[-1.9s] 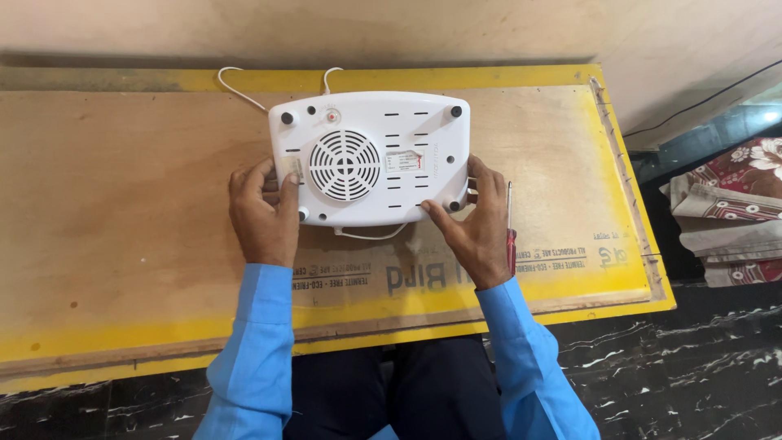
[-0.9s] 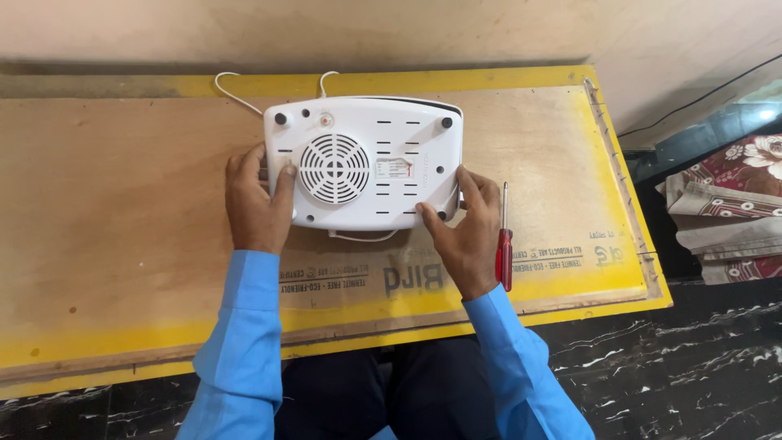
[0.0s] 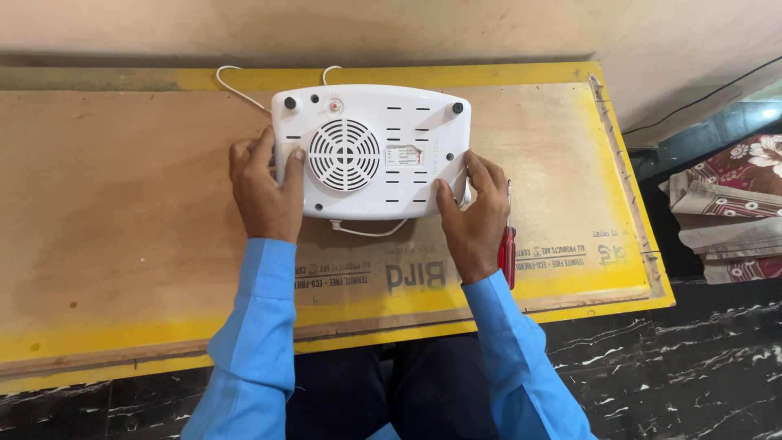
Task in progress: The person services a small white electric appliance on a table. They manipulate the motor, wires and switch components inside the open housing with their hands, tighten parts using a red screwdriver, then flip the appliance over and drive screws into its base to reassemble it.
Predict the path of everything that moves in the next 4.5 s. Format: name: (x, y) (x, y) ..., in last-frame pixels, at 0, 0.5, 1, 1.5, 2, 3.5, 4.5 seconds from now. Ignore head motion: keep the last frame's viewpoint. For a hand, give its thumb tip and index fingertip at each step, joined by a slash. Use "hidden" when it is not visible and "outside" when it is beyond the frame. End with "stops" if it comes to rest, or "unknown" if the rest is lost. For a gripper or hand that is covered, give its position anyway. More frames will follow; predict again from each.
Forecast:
white electric appliance: (370, 153) (374, 148) (368, 167) (360, 190) (359, 188) stops
left hand: (299, 154)/(276, 126) (310, 121)/(283, 99) (310, 123)/(296, 110) (300, 157)/(282, 144) (300, 154)/(282, 139) (410, 145)/(384, 122) (413, 143)/(389, 119)
right hand: (438, 185)/(468, 153) (437, 180)/(473, 148) (430, 182)/(463, 156) (452, 178)/(449, 172) (439, 187)/(446, 173) (456, 190)/(461, 177) (471, 186)/(467, 180)

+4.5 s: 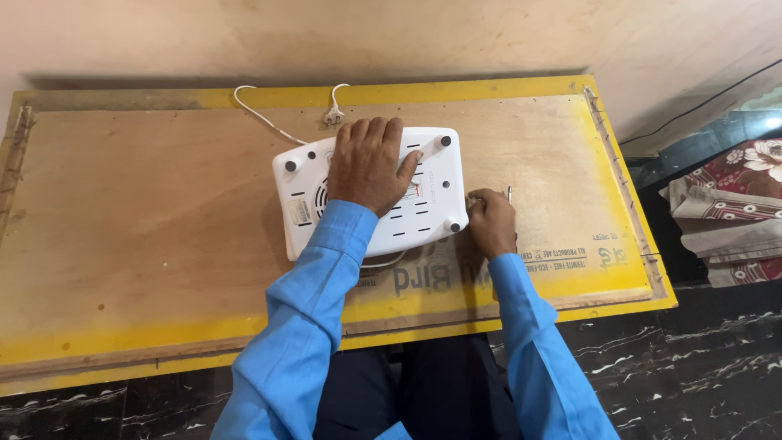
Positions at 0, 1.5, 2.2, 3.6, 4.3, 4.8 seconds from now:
red-handled screwdriver: (514, 236) (514, 236) (514, 236) (498, 244) (514, 236) (514, 207)
small metal screw: (470, 200) (450, 183) stops
right hand: (475, 195)/(470, 190) (456, 192)/(456, 185) (497, 218)/(500, 210) (508, 265)/(512, 241) (531, 258)/(548, 241) (525, 225)/(554, 203)

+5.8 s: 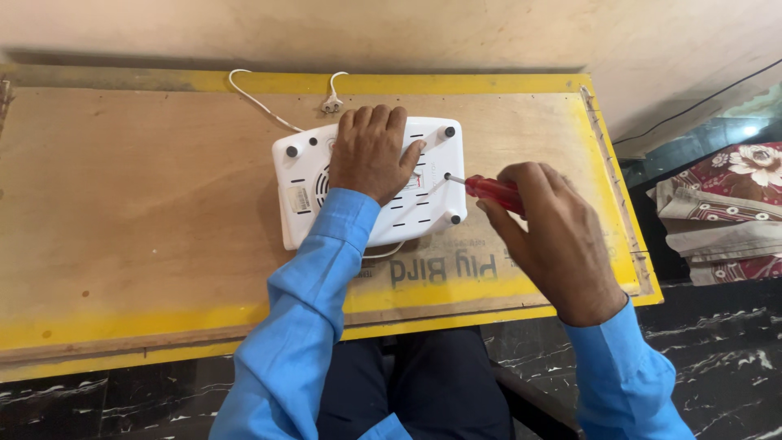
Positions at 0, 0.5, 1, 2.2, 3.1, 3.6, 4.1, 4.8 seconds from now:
right hand: (486, 203)/(507, 182) (487, 199)/(503, 177) (491, 202)/(496, 178) (488, 192)/(518, 175) (491, 192)/(518, 169) (486, 198)/(514, 178) (489, 193)/(517, 182) (485, 202)/(510, 177)

